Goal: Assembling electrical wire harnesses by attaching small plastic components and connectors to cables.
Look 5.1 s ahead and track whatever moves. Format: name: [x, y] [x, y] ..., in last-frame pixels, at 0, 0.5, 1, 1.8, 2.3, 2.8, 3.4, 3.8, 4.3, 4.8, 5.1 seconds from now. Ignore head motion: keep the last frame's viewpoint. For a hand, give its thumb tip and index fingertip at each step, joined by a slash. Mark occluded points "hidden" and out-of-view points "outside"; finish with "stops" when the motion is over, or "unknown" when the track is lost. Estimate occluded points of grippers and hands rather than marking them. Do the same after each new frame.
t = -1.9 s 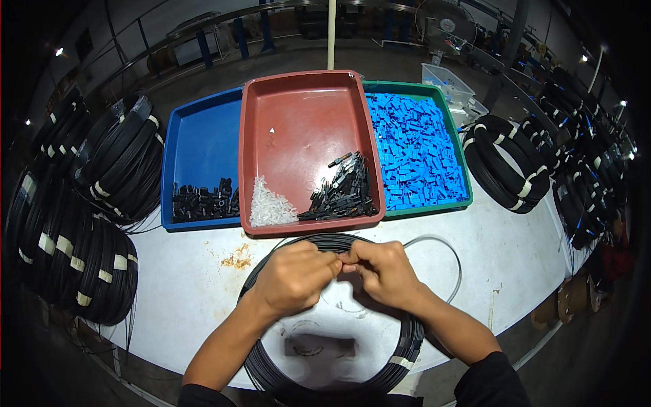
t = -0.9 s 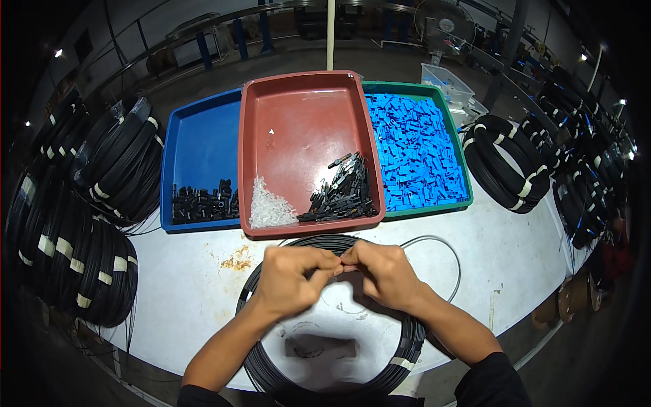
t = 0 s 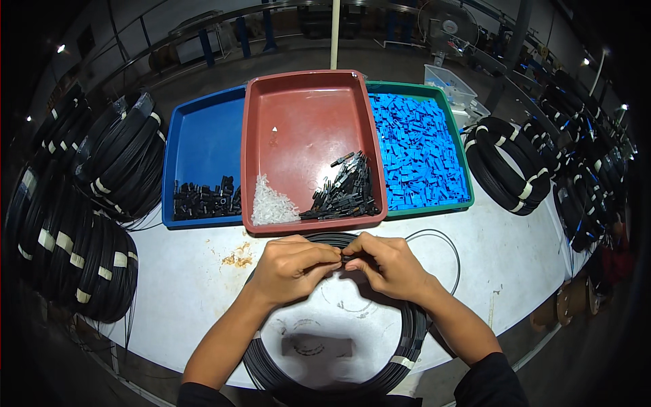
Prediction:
black cable end with connector: [345, 258] [338, 254] [331, 257] [337, 264] [338, 260] [339, 262] [344, 267] stops
left hand: [332, 267]/[336, 259] [329, 259]/[327, 239] [326, 260]/[314, 239] [328, 272]/[324, 269] [240, 184]/[238, 171] [284, 199]/[285, 192] [287, 205]/[294, 202] [296, 211]/[302, 210] [294, 209]/[297, 206] [275, 200]/[288, 196] [287, 210]/[294, 209]
right hand: [348, 266]/[350, 253] [361, 264]/[349, 250] [362, 269]/[334, 255] [358, 277]/[343, 268] [358, 269]/[343, 260] [362, 271]/[346, 260] [366, 273]/[349, 263] unknown

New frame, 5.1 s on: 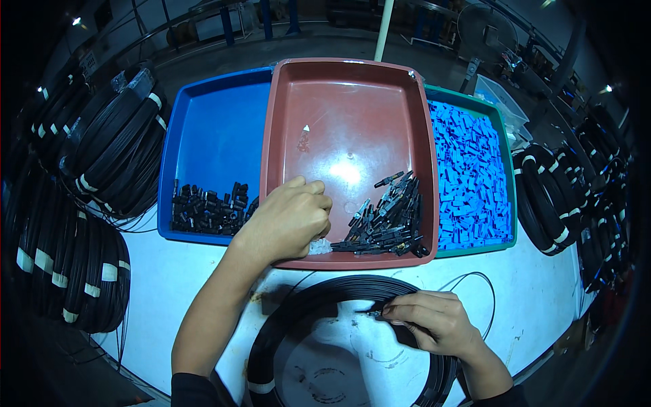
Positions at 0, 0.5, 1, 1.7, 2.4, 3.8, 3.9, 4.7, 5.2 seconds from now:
black cable end with connector: [377, 313] [378, 314] [379, 310] [380, 304] [387, 287] [379, 300] [379, 300] [373, 307] [375, 313]
small clear plastic cap: hidden hidden hidden [366, 269] [355, 290] [365, 301] [365, 301] [361, 310] [360, 315]
left hand: [314, 232]/[321, 230] [316, 228]/[320, 228] [318, 227]/[322, 224] [360, 263]/[361, 250] [355, 290]/[345, 275] [362, 298]/[353, 287] [362, 298]/[353, 287] [364, 304]/[365, 293] [356, 307]/[368, 306]

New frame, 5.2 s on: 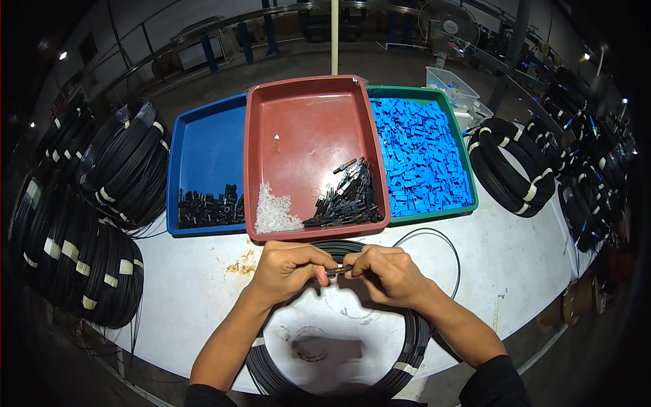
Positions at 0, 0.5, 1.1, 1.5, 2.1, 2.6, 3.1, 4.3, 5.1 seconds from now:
black cable end with connector: [340, 270] [333, 258] [412, 200] [410, 202] [409, 204] [403, 208] [402, 209] [343, 254] [342, 260]
small clear plastic cap: [327, 272] [356, 245] [386, 216] [403, 199] [401, 201] [396, 205] [395, 207] hidden hidden
blue plastic connector housing: hidden hidden hidden hidden hidden hidden [407, 145] [321, 250] [331, 259]
left hand: [323, 266]/[332, 263] [319, 261]/[323, 246] [394, 209]/[398, 203] [399, 179]/[401, 172] [423, 171]/[428, 157] [421, 169]/[421, 161] [407, 145]/[399, 146] [335, 263]/[329, 249] [333, 264]/[336, 254]
right hand: [355, 278]/[357, 271] [351, 268]/[343, 252] [416, 205]/[419, 203] [415, 207]/[416, 205] [415, 209]/[416, 208] [408, 214]/[410, 211] [406, 215]/[408, 211] [351, 262]/[352, 252] [352, 278]/[346, 258]

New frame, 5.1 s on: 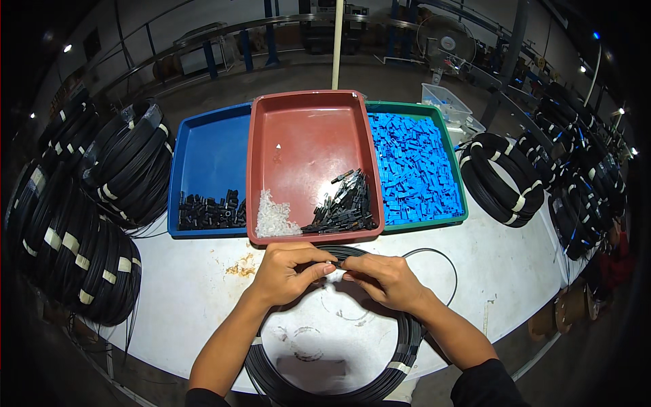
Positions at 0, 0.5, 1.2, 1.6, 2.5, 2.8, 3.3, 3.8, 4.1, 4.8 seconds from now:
black cable end with connector: [339, 265] [338, 271] [336, 264] [343, 256] [345, 259] [343, 262] [344, 271] [346, 266] [348, 275] [346, 276]
blue plastic connector housing: [328, 264] hidden hidden [309, 252] [313, 258] [316, 262] [328, 273] [335, 267] [341, 276] [339, 277]
left hand: [330, 267]/[332, 258] [330, 272]/[331, 266] [326, 266]/[327, 259] [320, 260]/[316, 246] [317, 259]/[304, 253] [322, 267]/[306, 258] [338, 286]/[322, 271] [332, 271]/[332, 261] [335, 280]/[334, 276] [336, 282]/[336, 277]
right hand: [348, 281]/[342, 263] [345, 286]/[341, 270] [345, 281]/[341, 260] [357, 265]/[361, 254] [355, 268]/[360, 257] [355, 270]/[358, 260] [349, 278]/[350, 264] [361, 280]/[350, 261] [362, 284]/[352, 271] [355, 288]/[351, 283]

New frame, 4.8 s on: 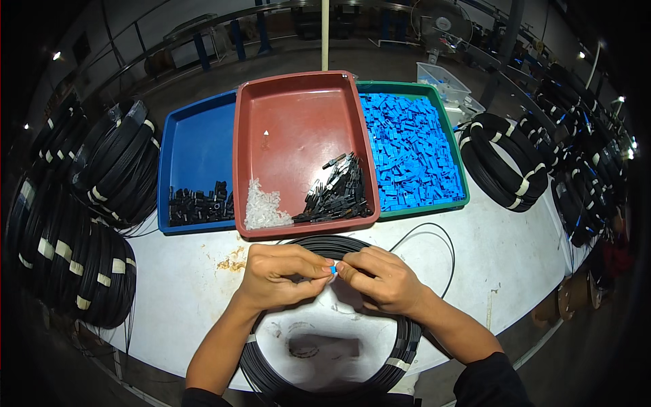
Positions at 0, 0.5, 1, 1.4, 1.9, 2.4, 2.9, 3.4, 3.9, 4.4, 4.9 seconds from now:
blue plastic connector housing: [333, 270] [334, 267] [324, 268] [315, 269] [313, 268] [312, 267] [311, 269] stops
left hand: [330, 275]/[329, 270] [328, 276]/[328, 269] [332, 273]/[333, 263] [336, 272]/[340, 260] [332, 276]/[336, 268] [333, 270]/[334, 264] [326, 269]/[330, 256] [333, 280]/[337, 267] [336, 277]/[337, 264] [332, 270]/[333, 265] [331, 268]/[330, 257]
right hand: [350, 281]/[346, 276] [354, 279]/[339, 266] [342, 275]/[345, 263] [351, 273]/[353, 264] [353, 271]/[349, 265] [353, 271]/[346, 253] [346, 272]/[342, 257] [352, 273]/[341, 261] [350, 275]/[346, 257] [347, 277]/[343, 255] [344, 275]/[339, 259]

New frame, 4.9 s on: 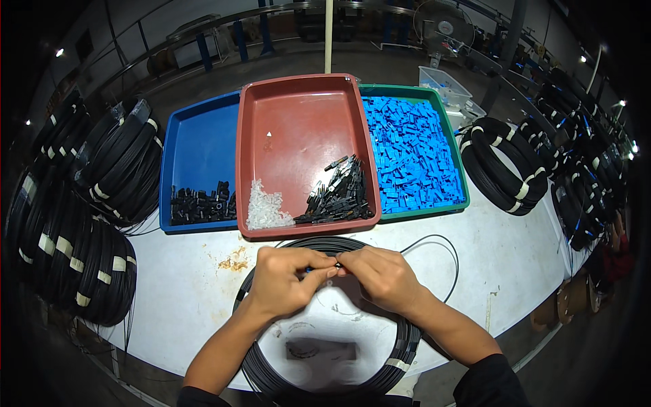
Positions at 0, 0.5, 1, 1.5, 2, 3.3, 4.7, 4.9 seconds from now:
left hand: [331, 269]/[330, 258] [331, 272]/[332, 262] [335, 272]/[335, 268] [334, 272]/[333, 268] [326, 276]/[331, 270] [323, 274]/[328, 271] [336, 275]/[337, 267] [339, 275]/[338, 270]

